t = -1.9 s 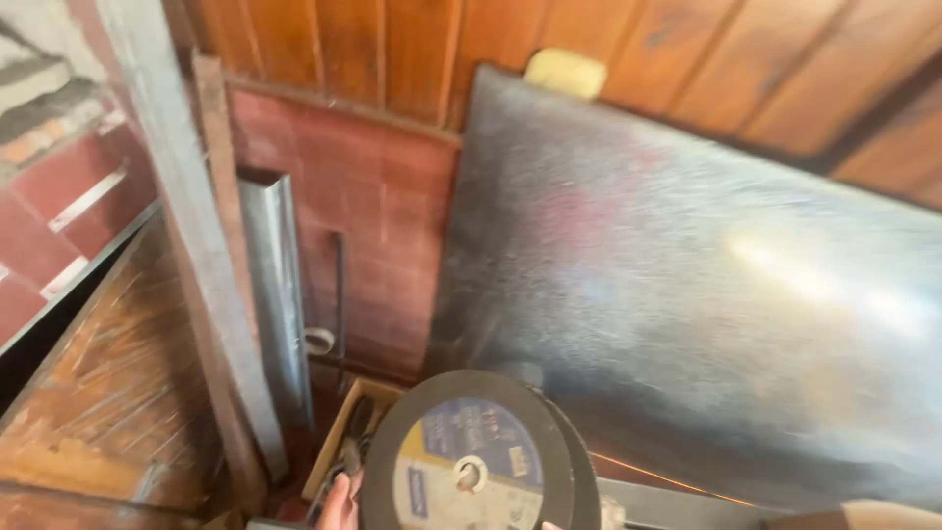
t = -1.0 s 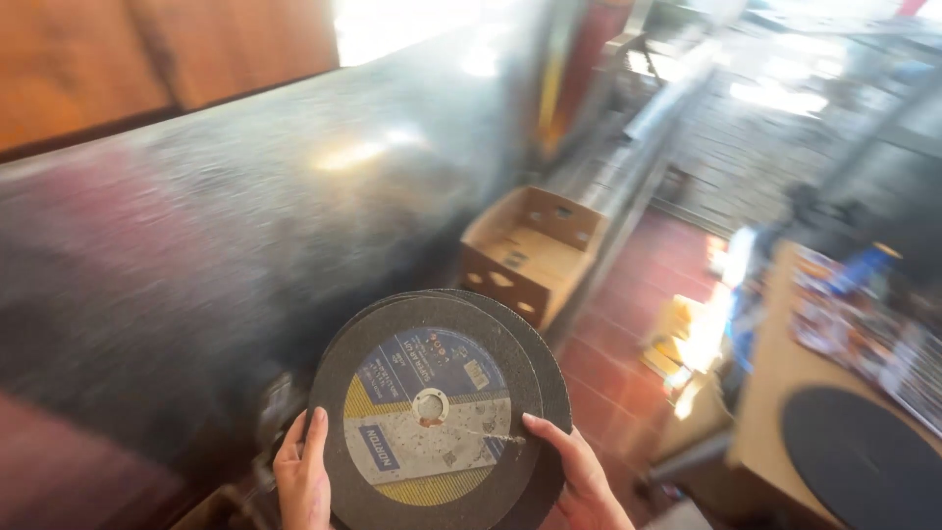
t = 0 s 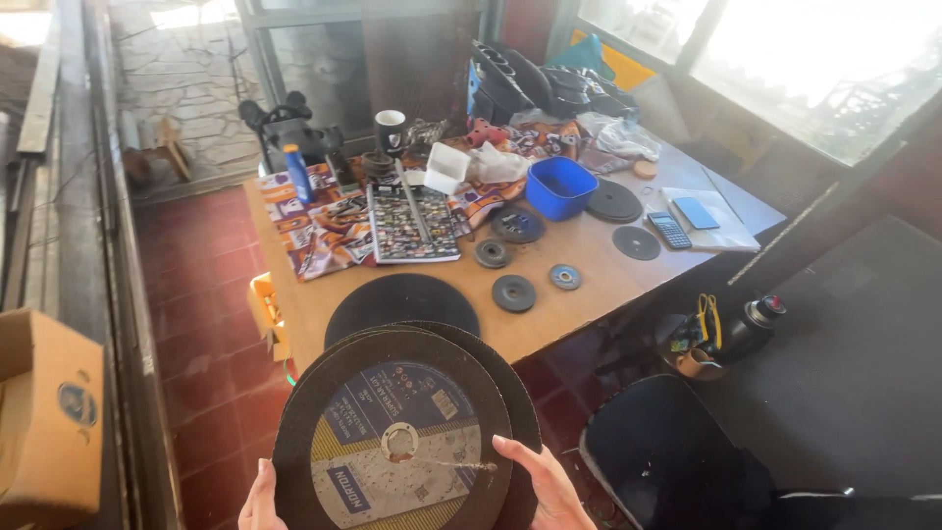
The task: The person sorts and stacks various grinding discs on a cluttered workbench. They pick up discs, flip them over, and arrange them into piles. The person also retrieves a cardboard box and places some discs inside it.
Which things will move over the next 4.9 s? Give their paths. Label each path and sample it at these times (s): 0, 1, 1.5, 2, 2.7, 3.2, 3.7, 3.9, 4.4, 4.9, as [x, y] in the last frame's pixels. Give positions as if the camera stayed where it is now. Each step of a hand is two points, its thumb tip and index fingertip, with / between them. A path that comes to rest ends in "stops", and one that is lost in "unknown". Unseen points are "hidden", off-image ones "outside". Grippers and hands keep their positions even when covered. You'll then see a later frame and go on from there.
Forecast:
black cutting disc with blue and yellow label: [399, 440] [465, 309] [465, 343] [408, 433] [437, 305] [445, 347] [454, 280] [463, 197] [464, 221] [524, 215]
black cutting disc with worn blue and yellow label: hidden hidden hidden hidden hidden hidden [397, 344] [427, 294] stops
large black disc with red and white labels: [524, 412] [560, 307] [523, 302] [450, 356] [484, 267] [477, 283] [471, 298] stops
left hand: [262, 469]/[270, 466] [362, 319]/[369, 315] [369, 386]/[371, 407] outside [361, 330]/[370, 334] unknown
right hand: [495, 432]/[491, 424] [544, 289]/[541, 301] [531, 286]/[527, 297] [462, 339]/[456, 335] [488, 274]/[485, 271] [488, 325]/[491, 325] [499, 263]/[496, 256] [511, 215]/[507, 204] [526, 250]/[509, 235] [591, 219]/[576, 215]

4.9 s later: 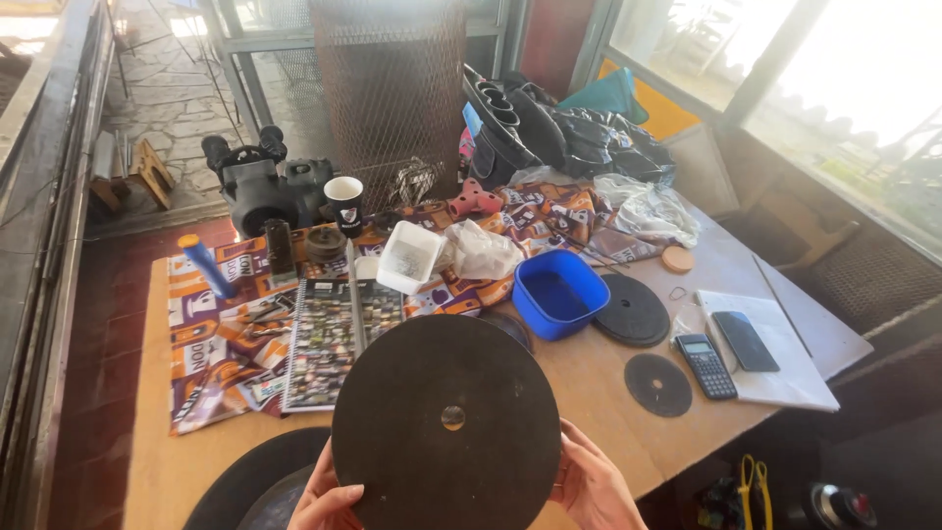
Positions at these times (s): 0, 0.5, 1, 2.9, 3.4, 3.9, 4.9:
black cutting disc with blue and yellow label: [450, 420] [624, 298] [637, 301] hidden hidden [657, 266] [576, 312]
left hand: [360, 484]/[350, 420] [528, 322]/[531, 294] [467, 376]/[471, 357] [442, 468]/[447, 452] [434, 499]/[432, 484] [415, 503]/[418, 483] [578, 340]/[552, 337]
right hand: [560, 436]/[539, 416] [681, 339]/[685, 322] [662, 330]/[678, 327] unknown

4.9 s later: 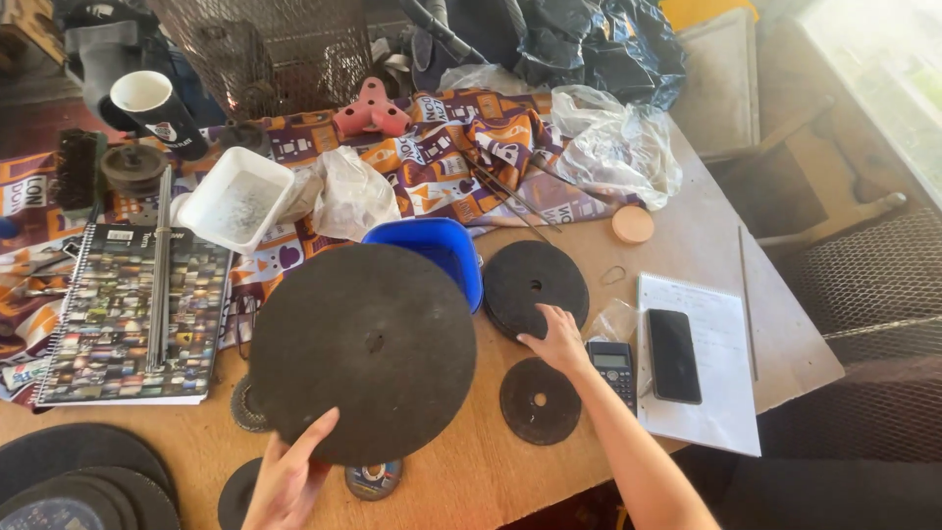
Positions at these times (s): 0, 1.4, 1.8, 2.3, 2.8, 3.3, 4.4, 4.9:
black cutting disc with blue and yellow label: [368, 349] [275, 395] [273, 402] [430, 351] [569, 303] [534, 291] [509, 302] [509, 302]
black cutting disc with worn blue and yellow label: [52, 515] [52, 515] [52, 515] [52, 515] [52, 515] [52, 515] [52, 515] outside
left hand: [333, 411]/[326, 382] [267, 512]/[241, 471] [238, 526]/[240, 484] [371, 402]/[378, 378] [387, 379]/[398, 347] [302, 419]/[320, 387] outside outside
right hand: [520, 336]/[534, 304] [508, 343]/[525, 279] [508, 341]/[522, 287] [547, 357]/[521, 346] [605, 365]/[612, 354] [566, 341]/[586, 336] [255, 407]/[254, 390] outside/[121, 484]

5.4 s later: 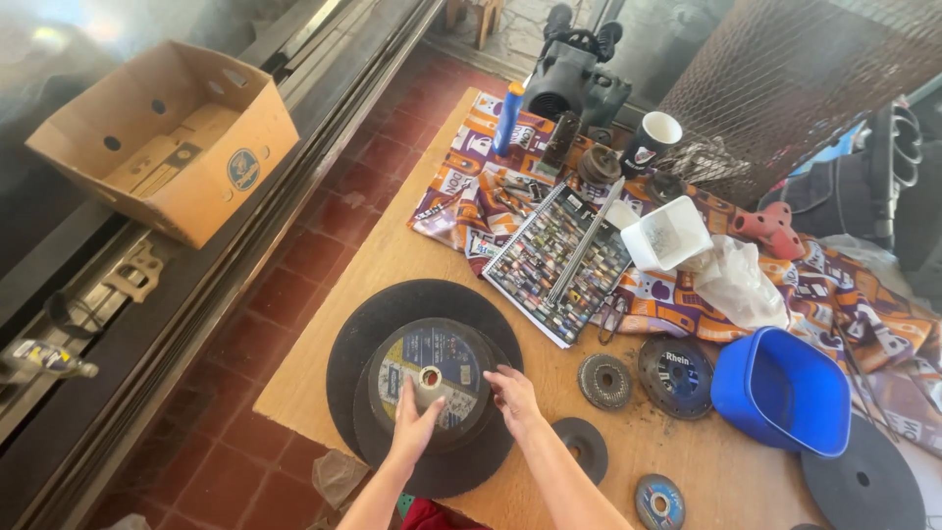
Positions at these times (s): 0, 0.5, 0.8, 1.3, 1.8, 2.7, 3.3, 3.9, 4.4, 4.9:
black cutting disc with worn blue and yellow label: [430, 377] [465, 360] [573, 357] [754, 433] [902, 495] [869, 478] [882, 469] stops
black cutting disc with blue and yellow label: hidden [452, 367] [452, 367] [452, 367] [452, 367] [452, 367] [452, 367] [440, 373] [417, 355] [505, 337]
left hand: [441, 395]/[407, 374] [433, 367]/[442, 359] [548, 386]/[545, 359] [738, 434]/[739, 429] [676, 418]/[674, 411] [606, 427]/[603, 412] [475, 429]/[463, 417] unknown
right hand: [485, 374]/[495, 366] [505, 446]/[480, 426] [652, 443]/[662, 409] outside/[803, 515] outside outside [696, 424]/[689, 414] [472, 377]/[500, 359] [467, 354]/[466, 346] [574, 377]/[576, 381]

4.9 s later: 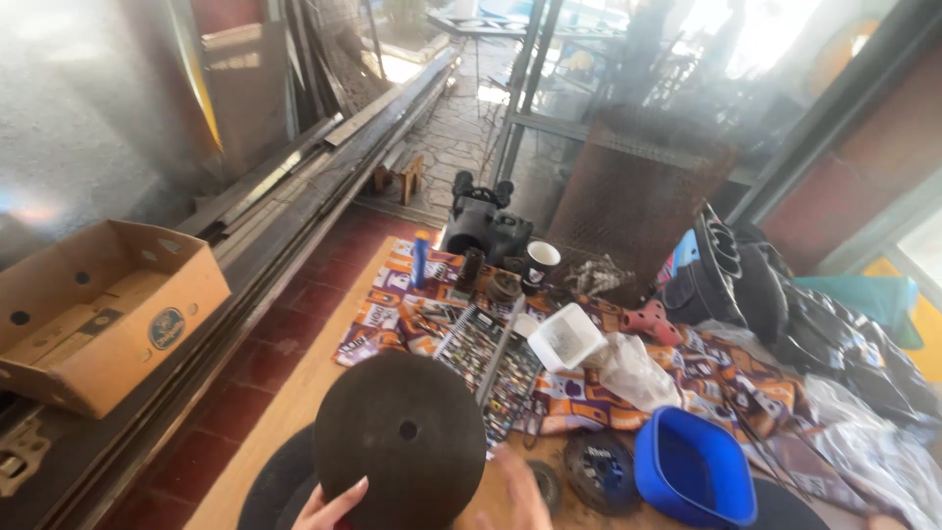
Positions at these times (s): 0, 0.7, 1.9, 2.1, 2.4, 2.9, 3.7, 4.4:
black cutting disc with blue and yellow label: [403, 437] [652, 468] outside outside outside outside stops
large black disc with red and white labels: [432, 510] [432, 510] [432, 510] [432, 510] [432, 510] [432, 510] outside outside
left hand: [366, 479]/[363, 464] [614, 487]/[605, 470] [612, 488]/[607, 469] [605, 491]/[599, 473] [588, 498]/[583, 479] [481, 527]/[480, 496] outside outside
right hand: [495, 482]/[499, 486] outside/[724, 527] outside outside outside [672, 511]/[679, 494] [423, 510]/[432, 476] [435, 475]/[443, 467]

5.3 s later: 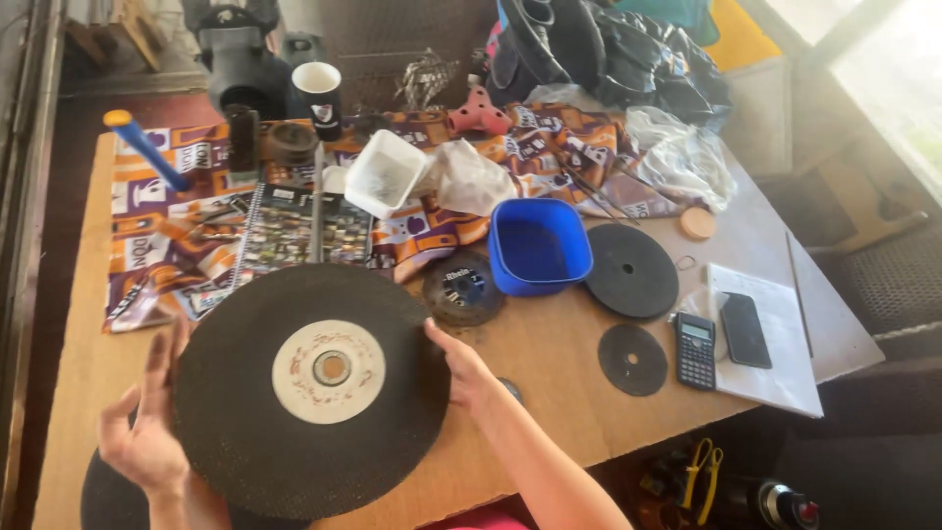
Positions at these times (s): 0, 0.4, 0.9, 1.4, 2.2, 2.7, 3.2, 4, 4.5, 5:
large black disc with red and white labels: [327, 377] [595, 259] [672, 256] [630, 263] [631, 253] [623, 259] stops
left hand: [126, 394]/[165, 336] [316, 295]/[345, 257] [351, 320]/[364, 308] [371, 312]/[383, 299] [369, 328]/[379, 316] [377, 332]/[388, 319] [380, 331]/[391, 316] [369, 344]/[384, 326] [352, 403]/[365, 380] [262, 503]/[224, 529]
right hand: [427, 321]/[404, 342] [686, 287]/[657, 277] [747, 287]/[720, 289] [692, 285]/[680, 303] [650, 264]/[658, 260] [625, 284]/[620, 268] [631, 259]/[633, 264] [588, 300]/[608, 264] [594, 311]/[608, 274] [574, 335]/[574, 296]

